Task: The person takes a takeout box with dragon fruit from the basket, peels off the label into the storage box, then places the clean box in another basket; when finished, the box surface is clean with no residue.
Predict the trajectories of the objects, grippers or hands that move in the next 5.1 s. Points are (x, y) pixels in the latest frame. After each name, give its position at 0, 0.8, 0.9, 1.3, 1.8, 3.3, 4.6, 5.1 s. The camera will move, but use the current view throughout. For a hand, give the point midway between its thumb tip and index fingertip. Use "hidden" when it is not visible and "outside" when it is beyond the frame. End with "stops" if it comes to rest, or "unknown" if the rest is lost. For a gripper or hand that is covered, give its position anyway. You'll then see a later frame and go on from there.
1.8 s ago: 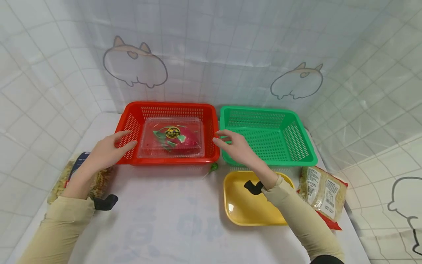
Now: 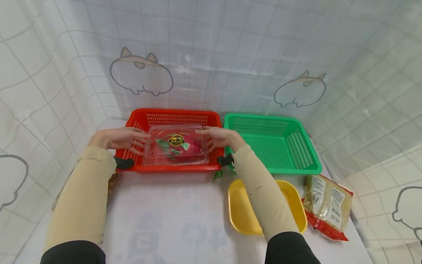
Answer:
clear plastic takeout box with dragon fruit: (176, 144) (175, 144) (175, 144) (173, 141) (172, 138) (172, 150) (177, 207) (175, 208)
round black and yellow label sticker: (176, 140) (176, 140) (176, 140) (174, 135) (174, 132) (176, 144) (179, 204) (177, 204)
left hand: (141, 135) (141, 135) (141, 135) (138, 129) (137, 122) (134, 129) (139, 189) (139, 191)
right hand: (192, 129) (193, 131) (193, 131) (192, 129) (194, 127) (203, 136) (202, 185) (199, 189)

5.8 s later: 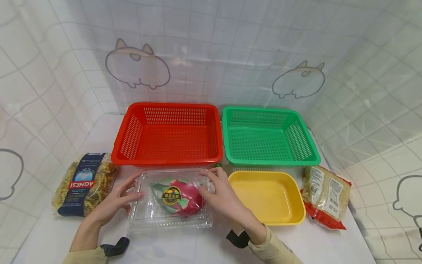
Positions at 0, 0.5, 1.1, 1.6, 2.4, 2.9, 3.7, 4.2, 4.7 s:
round black and yellow label sticker: (171, 195) (171, 196) (172, 196) (172, 196) (172, 196) (171, 196) (178, 197) (217, 187) (240, 184)
right hand: (191, 183) (167, 194) (170, 193) (171, 193) (171, 193) (171, 194) (178, 193) (215, 184) (235, 180)

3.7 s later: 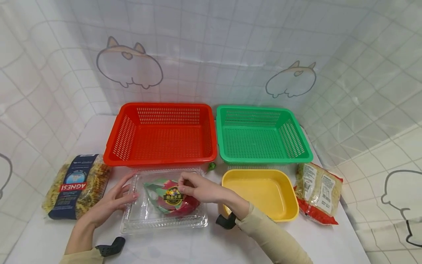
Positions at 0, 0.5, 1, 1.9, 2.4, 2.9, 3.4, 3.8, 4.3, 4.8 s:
round black and yellow label sticker: (173, 197) (211, 186) (235, 182) (234, 191) stops
right hand: (173, 193) (210, 183) (230, 179) (232, 192) (231, 193) (228, 193) (227, 194) (234, 195) (240, 191) (225, 191)

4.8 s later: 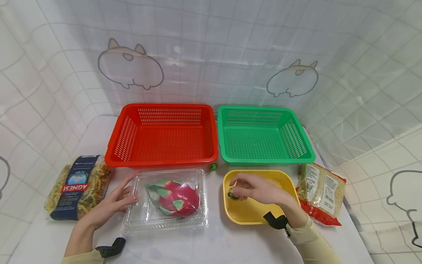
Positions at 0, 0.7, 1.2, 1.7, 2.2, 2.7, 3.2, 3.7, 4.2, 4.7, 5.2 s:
clear plastic takeout box with dragon fruit: (166, 201) (166, 201) (165, 201) (168, 204) (179, 201) (195, 188) (209, 171) (220, 162) (229, 156) (237, 147) (244, 141)
left hand: (129, 184) (129, 184) (129, 185) (129, 187) (134, 188) (148, 176) (164, 159) (179, 150) (190, 142) (201, 132) (210, 125)
right hand: (226, 192) (196, 187) (194, 186) (198, 188) (211, 182) (228, 170) (242, 158) (249, 151) (256, 145) (264, 138) (270, 133)

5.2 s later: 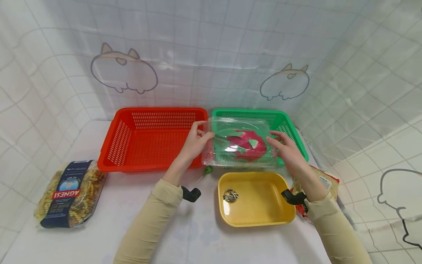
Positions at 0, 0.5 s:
clear plastic takeout box with dragon fruit: (239, 142) (246, 137)
left hand: (204, 128) (212, 121)

